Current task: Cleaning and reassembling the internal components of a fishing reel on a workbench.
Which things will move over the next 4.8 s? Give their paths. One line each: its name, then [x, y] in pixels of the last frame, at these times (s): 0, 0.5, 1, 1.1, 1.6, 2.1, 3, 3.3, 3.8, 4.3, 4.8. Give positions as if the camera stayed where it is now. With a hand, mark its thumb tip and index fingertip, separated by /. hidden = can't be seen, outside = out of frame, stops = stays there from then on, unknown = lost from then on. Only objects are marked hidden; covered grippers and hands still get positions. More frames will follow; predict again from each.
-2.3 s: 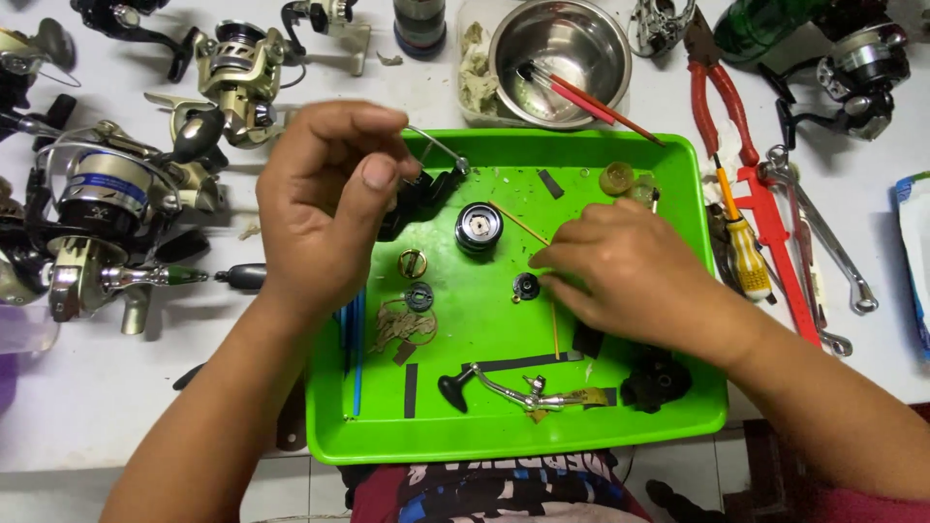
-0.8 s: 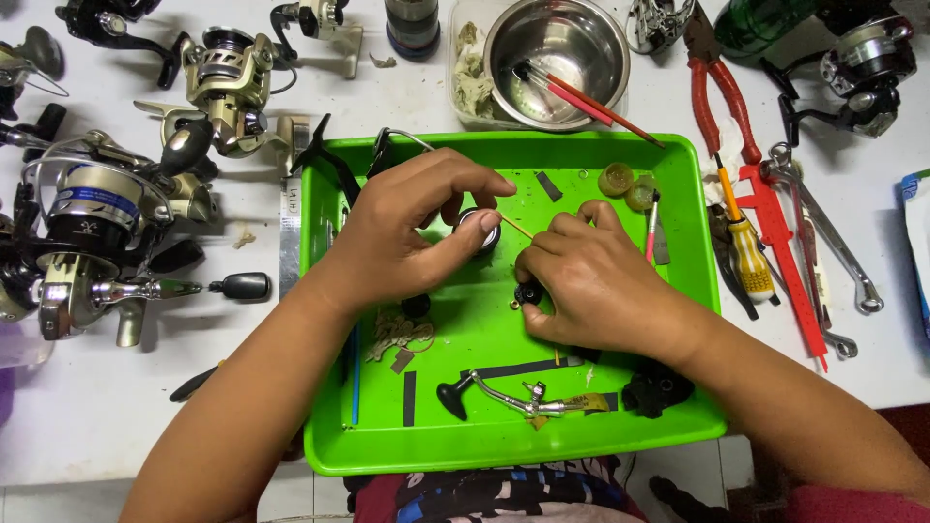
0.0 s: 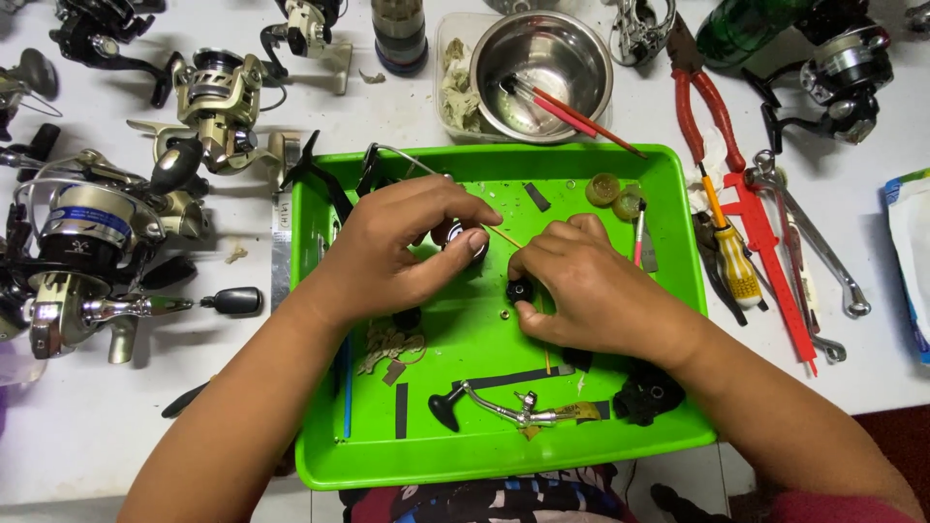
black ring-shaped reel part: [519, 291] [525, 259] [531, 243] [527, 242] [508, 240] [504, 238] [472, 210] [466, 204] [462, 192] outside outside
left hand: [486, 235]/[495, 223] [489, 240]/[497, 223] [502, 250]/[512, 197] [501, 246]/[511, 194] [491, 250]/[508, 199] [491, 256]/[509, 216] [469, 241]/[463, 193] [462, 236]/[455, 190] [461, 225]/[453, 180] outside outside
right hand: [518, 310]/[519, 282] [528, 270]/[517, 246] [539, 256]/[525, 220] [531, 256]/[523, 219] [516, 257]/[509, 229] [515, 251]/[508, 229] [516, 302]/[498, 288] [518, 310]/[495, 294] [522, 300]/[506, 280] [650, 126]/[651, 106] [656, 90]/[624, 58]

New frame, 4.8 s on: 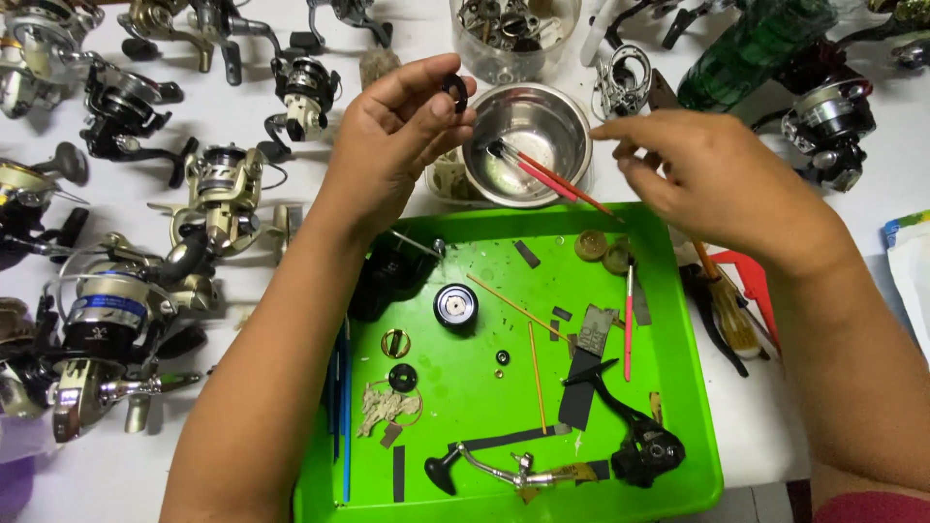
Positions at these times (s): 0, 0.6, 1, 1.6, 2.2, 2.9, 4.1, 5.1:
black ring-shaped reel part: [455, 93] [478, 65] [489, 90] [479, 89] [477, 91] [479, 106] [492, 122] [496, 119]
long orange-red paintbrush: [565, 185] [571, 150] [547, 102] [563, 98] [549, 121] [565, 117] [606, 113] [598, 112]
left hand: [445, 104]/[452, 65] [479, 87]/[481, 43] [487, 109]/[496, 74] [476, 104]/[484, 71] [473, 104]/[482, 74] [481, 127]/[483, 89] [484, 138]/[490, 100] [487, 132]/[495, 102]
right hand: [628, 165]/[597, 135] [614, 169]/[601, 158] [545, 102]/[540, 89] [549, 107]/[542, 108] [534, 133]/[532, 135] [550, 134]/[544, 130] [554, 107]/[561, 104] [548, 110]/[558, 106]

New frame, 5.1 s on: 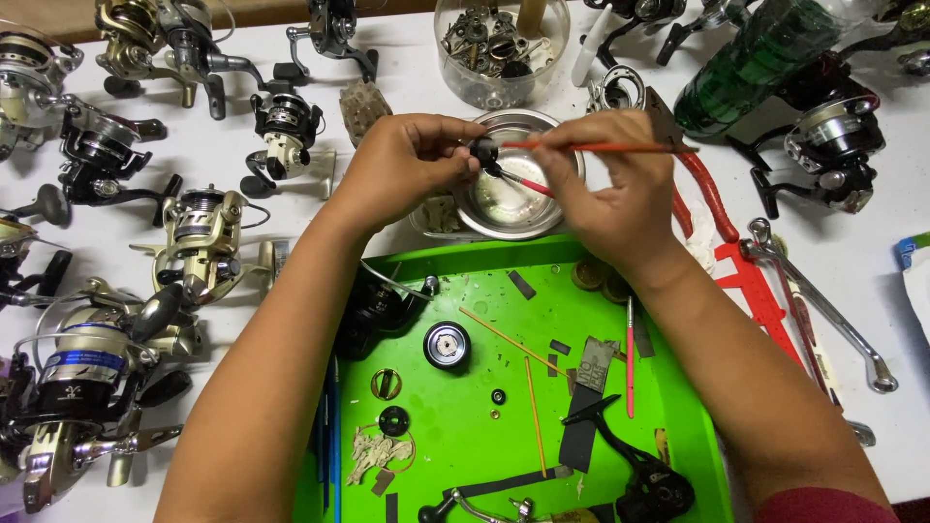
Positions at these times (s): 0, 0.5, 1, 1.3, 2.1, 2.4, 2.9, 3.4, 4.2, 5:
long orange-red paintbrush: [589, 147] [592, 144] [589, 151] [590, 147] [590, 152] [599, 143] [552, 154] [550, 159] [606, 143] [584, 158]
right hand: [535, 146]/[545, 142] [543, 144]/[553, 147] [535, 148]/[546, 151] [542, 150]/[549, 148] [538, 152]/[545, 148] [550, 143]/[556, 144] [520, 177]/[525, 172] [520, 182]/[520, 186] [547, 144]/[551, 141] [532, 163]/[535, 155]

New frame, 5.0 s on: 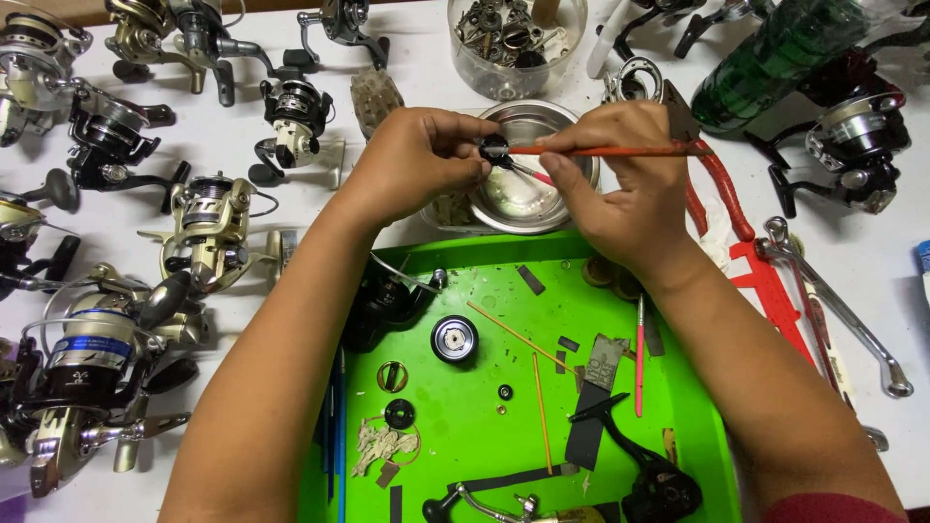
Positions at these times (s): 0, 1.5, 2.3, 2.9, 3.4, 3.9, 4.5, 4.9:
long orange-red paintbrush: [600, 150] [605, 154] [620, 141] [614, 142] [610, 152] [633, 139] [625, 151] [618, 153]
left hand: [486, 168]/[500, 131] [489, 181]/[501, 141] [487, 172]/[495, 137] [488, 145]/[493, 134] [480, 139]/[495, 125] [492, 138]/[503, 132] [497, 143]/[506, 136] [496, 159]/[505, 139]
right hand: [547, 154]/[550, 146] [551, 158]/[557, 152] [564, 138]/[566, 140] [564, 142]/[566, 138] [554, 148]/[558, 145] [579, 135]/[580, 138] [571, 143]/[573, 144] [566, 141]/[571, 146]

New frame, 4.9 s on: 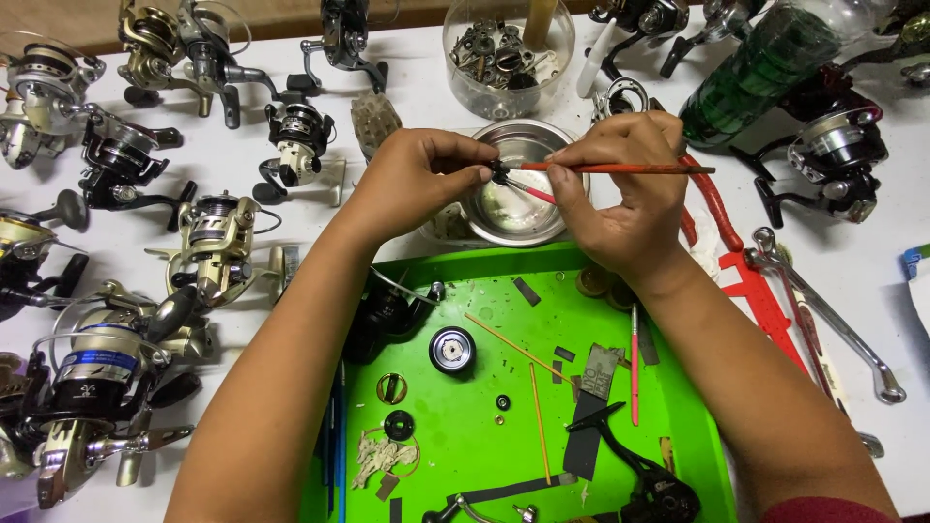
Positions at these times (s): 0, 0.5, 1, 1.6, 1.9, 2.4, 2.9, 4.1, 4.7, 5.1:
black ring-shaped reel part: [496, 169] [491, 157] [492, 162] [491, 159] [489, 161] [486, 154] [484, 147] [484, 150] [486, 163] [480, 159]
long orange-red paintbrush: [604, 169] [612, 164] [596, 170] [611, 154] [606, 160] [605, 161] [611, 157] [615, 157] [620, 155] [548, 169]
left hand: [490, 175]/[499, 156] [487, 173]/[498, 140] [483, 181]/[497, 145] [482, 178]/[496, 147] [481, 178]/[493, 147] [481, 171]/[492, 142] [474, 158]/[485, 133] [470, 152]/[486, 136] [475, 162]/[491, 148] [467, 165]/[485, 144]
right hand: [555, 158]/[560, 163] [557, 154]/[564, 151] [543, 168]/[547, 165] [559, 152]/[563, 151] [554, 158]/[561, 155] [551, 158]/[557, 157] [560, 154]/[562, 150] [563, 155]/[564, 153] [568, 153]/[570, 154] [524, 182]/[524, 181]

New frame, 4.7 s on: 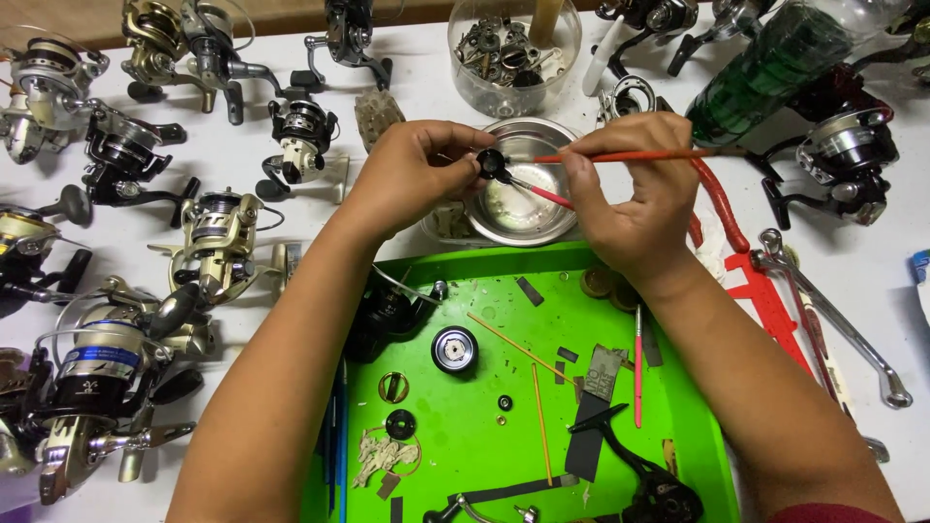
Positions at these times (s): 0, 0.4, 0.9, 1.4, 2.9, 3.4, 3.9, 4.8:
long orange-red paintbrush: [626, 155] [552, 169] [574, 155] [597, 165] [606, 164] [596, 170] stops
left hand: [479, 161]/[495, 147] [471, 164]/[489, 144] [471, 165]/[482, 151] [474, 171]/[481, 161] [472, 163]/[483, 145] [470, 171]/[485, 145] [480, 163]/[477, 150] [478, 151]/[476, 150]
right hand: [574, 153]/[576, 155] [528, 182]/[529, 181] [542, 170]/[542, 170] [545, 160]/[549, 158] [551, 159]/[558, 157] [545, 163]/[551, 163] [551, 164]/[554, 162] [545, 170]/[552, 169]

